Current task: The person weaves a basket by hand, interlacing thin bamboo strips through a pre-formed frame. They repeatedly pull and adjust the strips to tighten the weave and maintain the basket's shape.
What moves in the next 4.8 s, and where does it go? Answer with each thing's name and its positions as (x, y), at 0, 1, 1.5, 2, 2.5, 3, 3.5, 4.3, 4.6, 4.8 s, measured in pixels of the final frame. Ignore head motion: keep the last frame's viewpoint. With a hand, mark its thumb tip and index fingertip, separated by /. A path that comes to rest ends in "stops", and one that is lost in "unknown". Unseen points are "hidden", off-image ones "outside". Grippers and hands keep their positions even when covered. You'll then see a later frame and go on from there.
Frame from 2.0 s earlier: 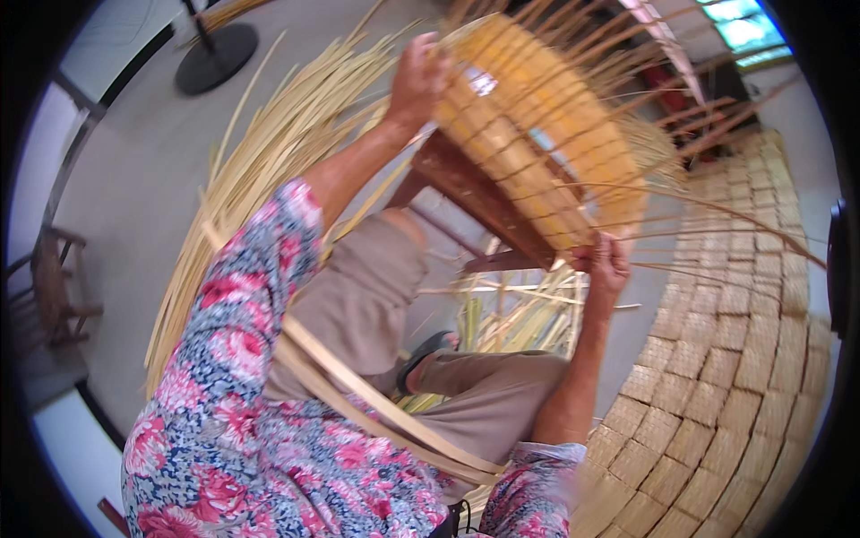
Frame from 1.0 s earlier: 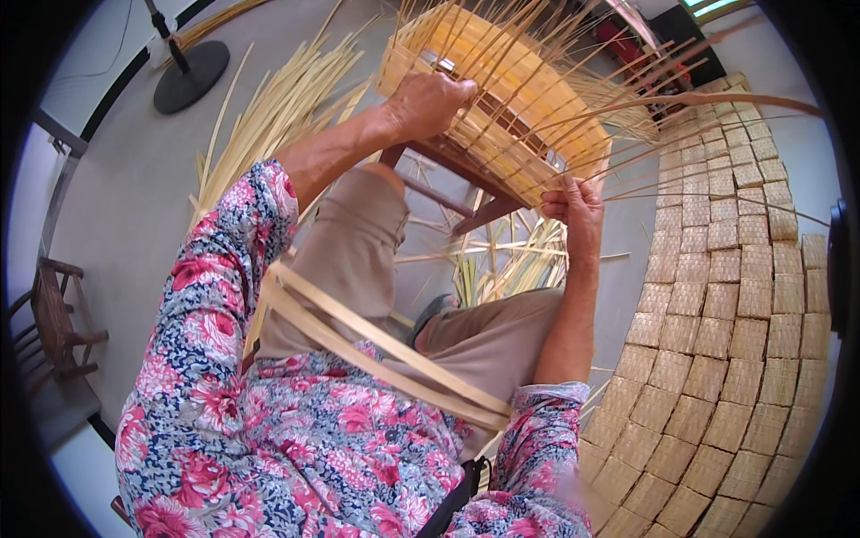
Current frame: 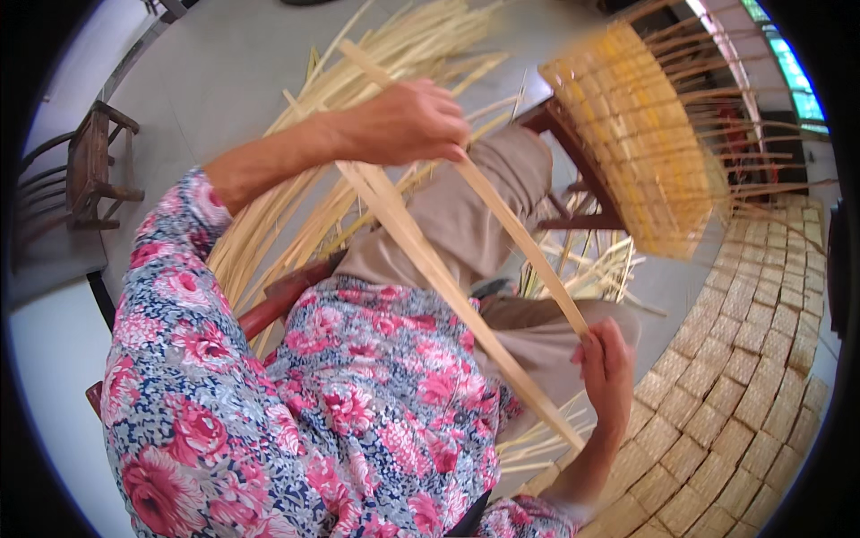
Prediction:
woven bamboo basket: (634, 141) (694, 179) (684, 175) (692, 185) (682, 179) (702, 198) (698, 174) (660, 110) (647, 104) (651, 103)
flat bamboo strip: (504, 213) (655, 197) (629, 124) (642, 149) (641, 154) (644, 207) (645, 268) (714, 456) (793, 330) (701, 106)
left hand: (459, 162)/(448, 143) (697, 71)/(703, 62) (702, 105)/(691, 102) (734, 186)/(736, 170) (720, 219)/(740, 191) (720, 224)/(734, 206) (722, 214)/(714, 188) (691, 190)/(700, 204) (690, 183)/(700, 201) (695, 194)/(706, 211)
right hand: (590, 336)/(584, 340) (656, 225)/(655, 224) (647, 194)/(646, 193) (642, 182)/(641, 181) (638, 174)/(635, 171) (665, 304)/(665, 302) (631, 408)/(629, 403) (692, 471)/(698, 460) (778, 344)/(783, 323) (744, 286)/(745, 266)

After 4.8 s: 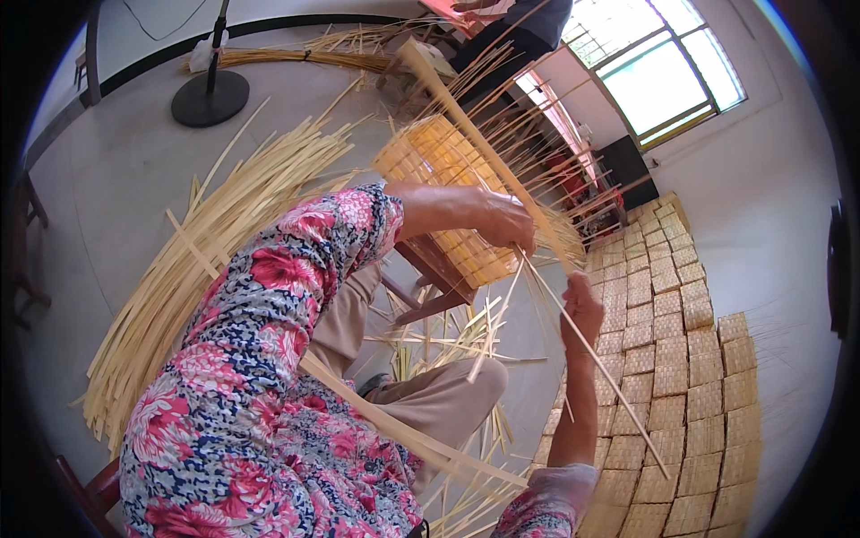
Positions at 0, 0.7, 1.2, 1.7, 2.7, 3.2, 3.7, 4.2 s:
woven bamboo basket: (447, 195) (462, 204) (455, 198) (468, 199) (469, 175) stops
flat bamboo strip: (504, 175) (497, 201) (486, 208) (489, 216) (497, 194) (493, 205) (496, 219) (498, 221)
left hand: (508, 246)/(522, 255) (527, 99)/(523, 78) (441, 112)/(441, 105) (442, 149)/(449, 139) (482, 172)/(483, 170) (457, 171)/(470, 169) (454, 175)/(465, 172) (456, 178)/(466, 175)
right hand: (576, 292)/(571, 278) (543, 301)/(540, 293) (548, 309)/(543, 302) (550, 304)/(549, 299) (549, 278)/(544, 272) (544, 280)/(538, 275) stops

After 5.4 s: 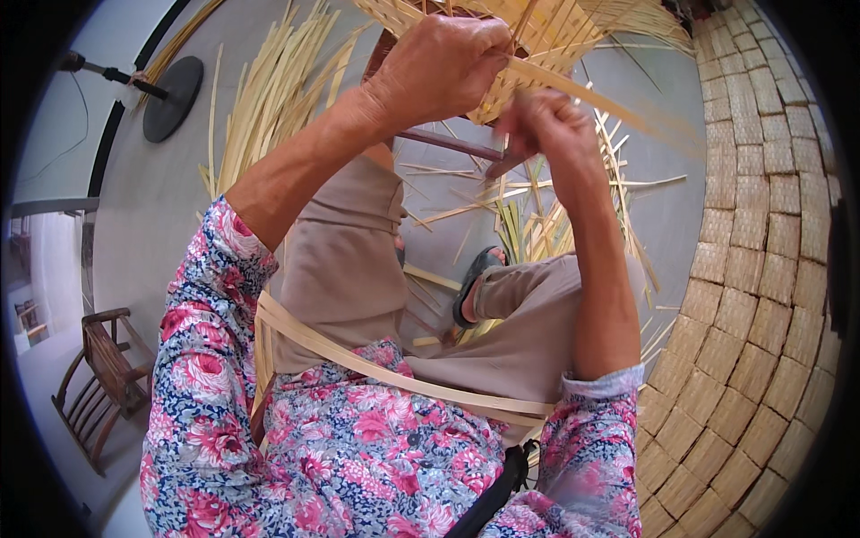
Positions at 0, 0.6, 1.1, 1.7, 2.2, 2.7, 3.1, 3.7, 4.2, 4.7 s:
woven bamboo basket: (517, 34) (509, 55) (492, 56) (476, 58) (408, 15) (424, 8) outside (484, 10) (475, 10) (487, 15)
flat bamboo strip: (571, 89) (525, 135) (522, 97) (518, 59) (533, 87) (585, 180) (568, 210) (586, 208) (629, 119) (607, 105)
left hand: (510, 59)/(507, 48) (488, 109)/(482, 99) unknown
right hand: (519, 98)/(511, 104) (509, 109)/(527, 113) unknown

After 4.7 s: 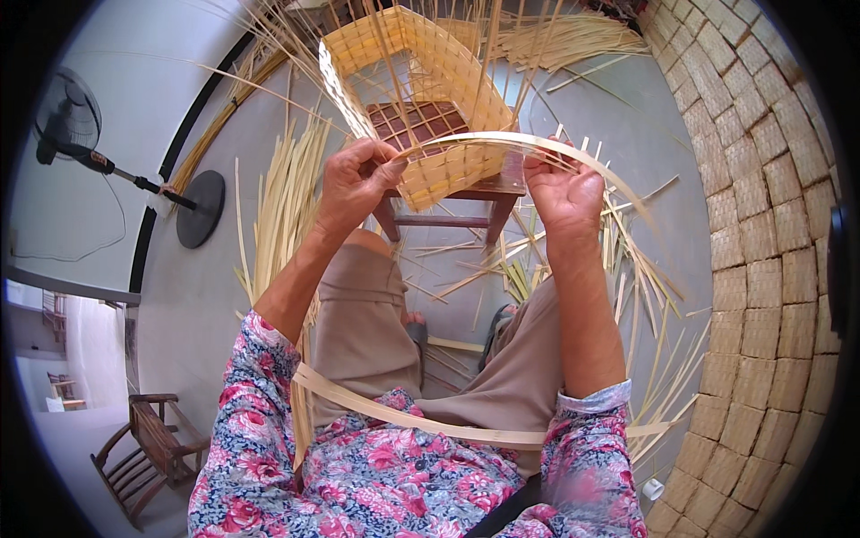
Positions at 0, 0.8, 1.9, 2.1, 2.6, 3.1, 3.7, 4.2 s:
woven bamboo basket: (417, 105) (415, 107) (382, 107) (401, 107) (419, 113) (407, 126) (412, 175) (408, 206)
flat bamboo strip: (537, 141) (545, 123) (451, 154) (441, 161) (445, 157) (443, 161) (420, 189) (406, 200)
left hand: (400, 162)/(398, 163) (400, 172)/(394, 171) (321, 133)/(322, 125) (325, 118)/(335, 110) (378, 149)/(363, 123) (426, 159)/(425, 155) (407, 195)/(411, 191) (404, 205)/(400, 204)
right hand: (579, 148)/(566, 143) (598, 149)/(556, 127) (468, 158)/(457, 151) (472, 167)/(457, 160) (462, 164)/(454, 158) (448, 167)/(452, 160) (430, 182)/(443, 175) (413, 192)/(431, 180)

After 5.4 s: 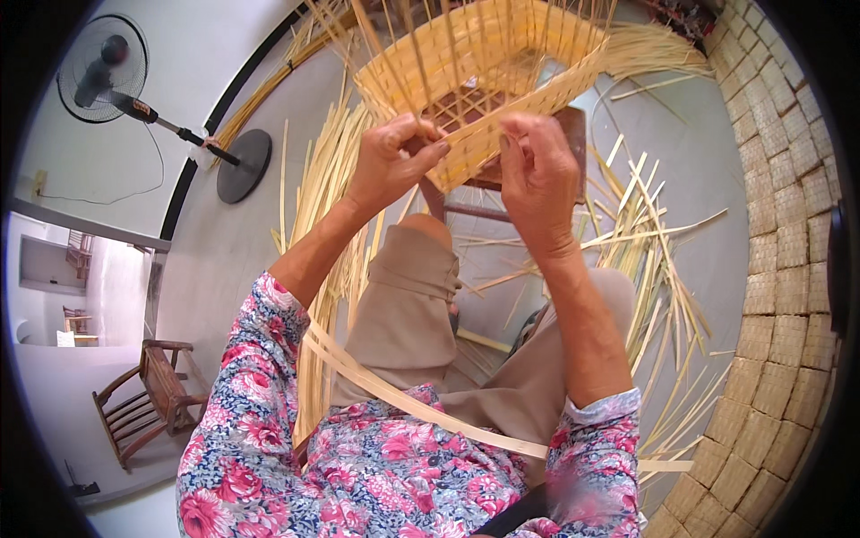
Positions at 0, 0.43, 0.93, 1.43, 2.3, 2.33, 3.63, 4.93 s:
woven bamboo basket: (481, 83) (478, 80) (464, 74) (470, 78) (489, 77) (490, 80) (493, 87) (533, 114)
flat bamboo strip: (517, 110) (560, 134) (567, 253) (577, 217) (602, 85) (603, 86) (602, 131) (554, 113)
left hand: (447, 148)/(442, 144) (453, 154)/(445, 148) (462, 151)/(451, 140) (454, 145)/(447, 138) (448, 144)/(441, 139) (447, 144)/(440, 140) (384, 102)/(366, 83) (438, 102)/(452, 95)
right hand: (504, 140)/(504, 129) (555, 117)/(541, 115) (494, 114)/(485, 123) (547, 99)/(533, 103) (568, 118)/(544, 114) (564, 119)/(541, 112) (553, 116)/(547, 116) (479, 117)/(470, 100)

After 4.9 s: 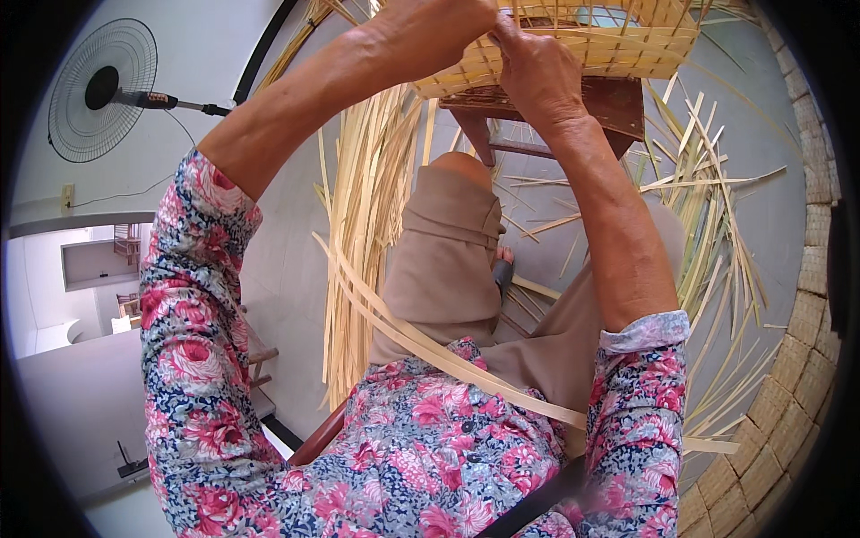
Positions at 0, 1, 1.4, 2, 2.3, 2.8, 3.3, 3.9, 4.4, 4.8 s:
woven bamboo basket: (564, 34) (524, 0) outside outside outside outside outside outside outside outside
flat bamboo strip: (591, 35) (657, 72) (665, 164) (702, 69) (717, 79) (729, 112) (668, 190) (733, 57) (653, 49) (707, 118)
left hand: (449, 28)/(466, 20) (502, 42)/(495, 36) (514, 39)/(509, 35) (514, 24)/(510, 14) (509, 42)/(513, 11) (581, 28)/(571, 24) (573, 27)/(563, 21) (565, 7)/(557, 7) (470, 22)/(469, 12) (631, 69)/(633, 62)
right hand: (504, 42)/(490, 24) (611, 52)/(601, 35) (545, 12)/outside (570, 44)/(561, 32) (648, 81)/(642, 63) (678, 44)/(660, 35) (651, 15)/(632, 29) (722, 75)/(700, 58) (701, 107)/(701, 94) (700, 112)/(709, 105)

